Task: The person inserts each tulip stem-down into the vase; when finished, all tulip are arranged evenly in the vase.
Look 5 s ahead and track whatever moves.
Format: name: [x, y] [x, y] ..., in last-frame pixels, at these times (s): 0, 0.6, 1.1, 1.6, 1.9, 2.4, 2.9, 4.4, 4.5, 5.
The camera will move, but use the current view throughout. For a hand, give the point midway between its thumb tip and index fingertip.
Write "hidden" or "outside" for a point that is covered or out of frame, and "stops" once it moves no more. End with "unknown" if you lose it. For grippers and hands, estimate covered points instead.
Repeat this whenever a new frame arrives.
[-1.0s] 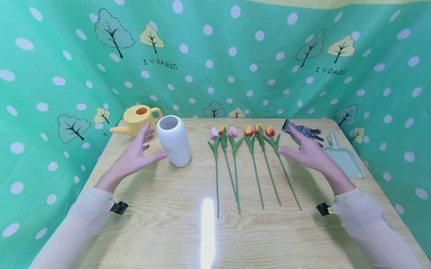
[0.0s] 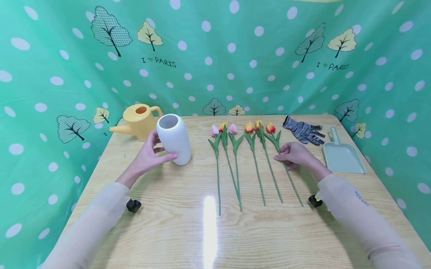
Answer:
orange-yellow tulip: [283, 161] [284, 161] [285, 161] [285, 160] [287, 160] [290, 152] [282, 139] [248, 118] [248, 116] [247, 104]
right hand: [277, 156] [278, 155] [279, 156] [279, 156] [281, 153] [286, 147] [280, 137] [243, 122] [241, 120] [240, 107]

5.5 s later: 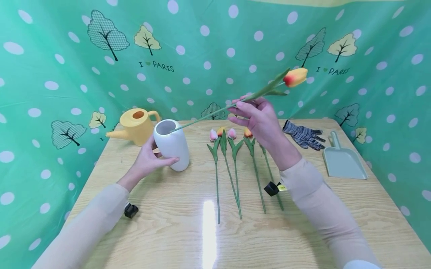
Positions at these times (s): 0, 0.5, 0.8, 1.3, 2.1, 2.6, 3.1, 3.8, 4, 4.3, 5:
orange-yellow tulip: [245, 99] [239, 91] [235, 88] [218, 86] [178, 86] [157, 89] [145, 95] [143, 100] [142, 101] [143, 109] [146, 120]
right hand: [237, 102] [224, 97] [217, 95] [200, 99] [168, 104] [158, 108] [154, 111] [154, 117] [154, 118] [154, 120] [165, 109]

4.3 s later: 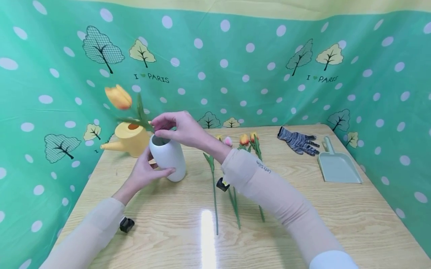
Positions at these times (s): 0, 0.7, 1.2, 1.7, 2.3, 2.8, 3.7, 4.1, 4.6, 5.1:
orange-yellow tulip: [138, 120] [142, 131] stops
orange-yellow tulip: [258, 149] [258, 149] [258, 149] [258, 149] [258, 149] [258, 149] [258, 149] [266, 171] stops
right hand: [149, 129] [161, 119] [195, 114] [239, 124] [264, 147] [268, 159] [265, 164] [264, 165] stops

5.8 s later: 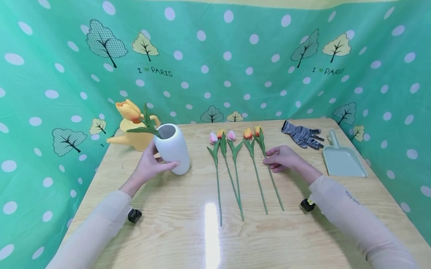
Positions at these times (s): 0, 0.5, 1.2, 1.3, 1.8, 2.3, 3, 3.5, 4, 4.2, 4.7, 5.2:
orange-yellow tulip: [268, 166] [270, 166] [264, 152] [262, 152] [247, 145] [239, 128] [233, 104] [232, 98] [224, 92] [217, 89] [202, 90] [190, 97]
right hand: [263, 159] [266, 159] [262, 147] [259, 147] [245, 145] [233, 132] [225, 109] [219, 104] [207, 101] [200, 99] [185, 105] [176, 114]

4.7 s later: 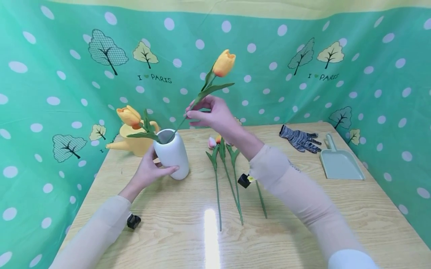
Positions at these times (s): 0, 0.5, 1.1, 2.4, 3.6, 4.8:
orange-yellow tulip: [201, 96] [189, 102] [171, 106] [158, 118] stops
orange-red tulip: [259, 188] [259, 188] [259, 188] [259, 188] [259, 188] [255, 173]
right hand: [185, 110] [176, 119] [165, 122] [161, 124] [233, 125] [250, 162]

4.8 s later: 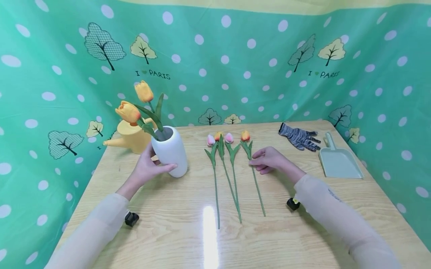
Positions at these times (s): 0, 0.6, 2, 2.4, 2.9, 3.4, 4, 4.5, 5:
orange-red tulip: [254, 171] [254, 171] [259, 166] [262, 164] [257, 162] [251, 156] [249, 148] [247, 131] [236, 116]
right hand: [250, 160] [249, 162] [255, 156] [258, 153] [257, 154] [254, 152] [252, 145] [246, 130] [235, 114]

